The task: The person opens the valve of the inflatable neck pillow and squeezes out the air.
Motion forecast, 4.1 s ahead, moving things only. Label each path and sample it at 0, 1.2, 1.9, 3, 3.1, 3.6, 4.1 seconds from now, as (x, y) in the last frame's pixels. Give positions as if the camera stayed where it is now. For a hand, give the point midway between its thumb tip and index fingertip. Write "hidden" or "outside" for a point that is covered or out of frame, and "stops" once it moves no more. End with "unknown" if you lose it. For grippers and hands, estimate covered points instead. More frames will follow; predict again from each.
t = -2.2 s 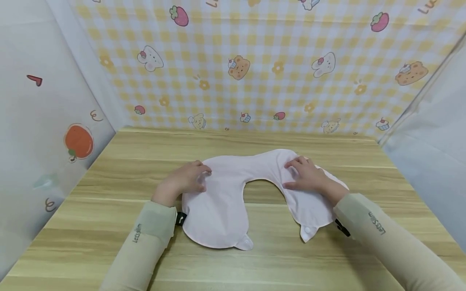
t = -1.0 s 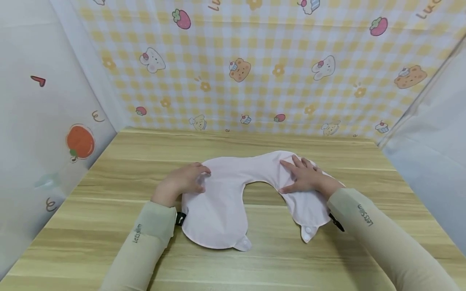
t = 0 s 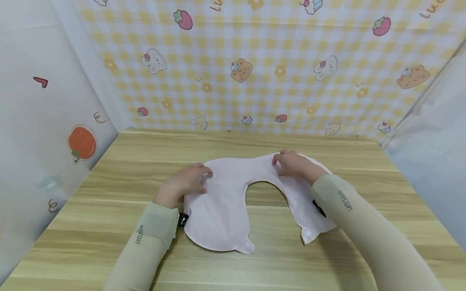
left hand: (207, 184) (206, 183) (206, 182) (206, 183) (205, 182) (204, 200) (196, 235)
right hand: (274, 169) (248, 169) (236, 172) unknown

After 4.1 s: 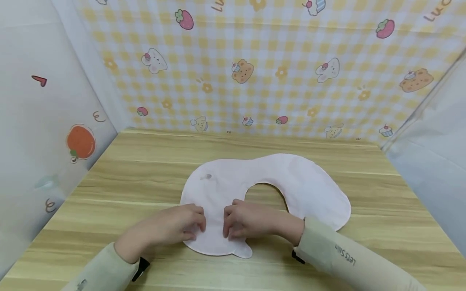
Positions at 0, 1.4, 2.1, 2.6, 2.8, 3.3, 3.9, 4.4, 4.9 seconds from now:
left hand: (195, 238) (193, 217) (193, 202) (211, 182) (211, 183) (211, 180) (259, 176) (299, 177) (311, 189)
right hand: (225, 240) (220, 202) (220, 189) (280, 170) (302, 182) (296, 192) (322, 189) (319, 194) (318, 193)

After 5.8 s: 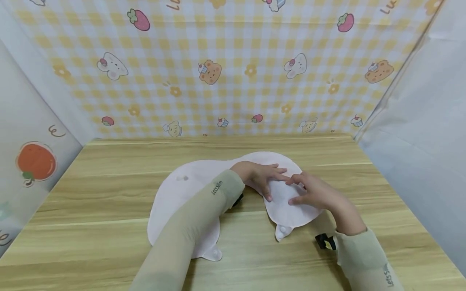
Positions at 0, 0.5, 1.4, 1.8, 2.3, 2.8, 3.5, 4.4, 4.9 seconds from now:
left hand: (281, 192) (277, 189) (267, 179) (265, 177) (264, 178) (264, 178) (261, 169) (257, 178) (249, 173)
right hand: (286, 196) (287, 197) (286, 196) (277, 187) (275, 194) (272, 196) (271, 197) (274, 197) (274, 194)

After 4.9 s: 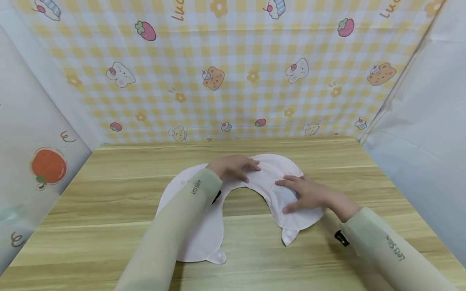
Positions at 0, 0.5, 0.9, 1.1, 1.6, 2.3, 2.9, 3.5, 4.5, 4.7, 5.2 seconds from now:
left hand: (252, 176) (252, 176) (252, 176) (251, 177) (241, 177) unknown
right hand: (278, 197) (282, 173) (274, 177) (272, 175) (273, 173) (273, 173) (265, 176) (257, 180) (255, 178) unknown

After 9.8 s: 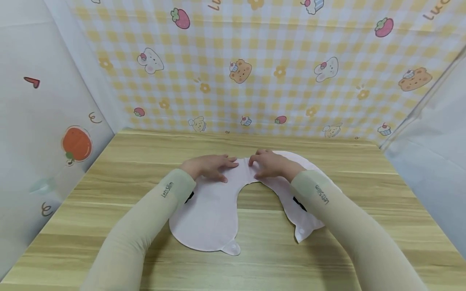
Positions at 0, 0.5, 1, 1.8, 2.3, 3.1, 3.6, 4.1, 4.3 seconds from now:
left hand: (230, 174) (230, 174) (221, 174) (215, 175) (204, 180) (197, 182) (188, 187) stops
right hand: (250, 173) (247, 173) (246, 173) (226, 179) (224, 178) (218, 177) (230, 172) (203, 183) (202, 182)

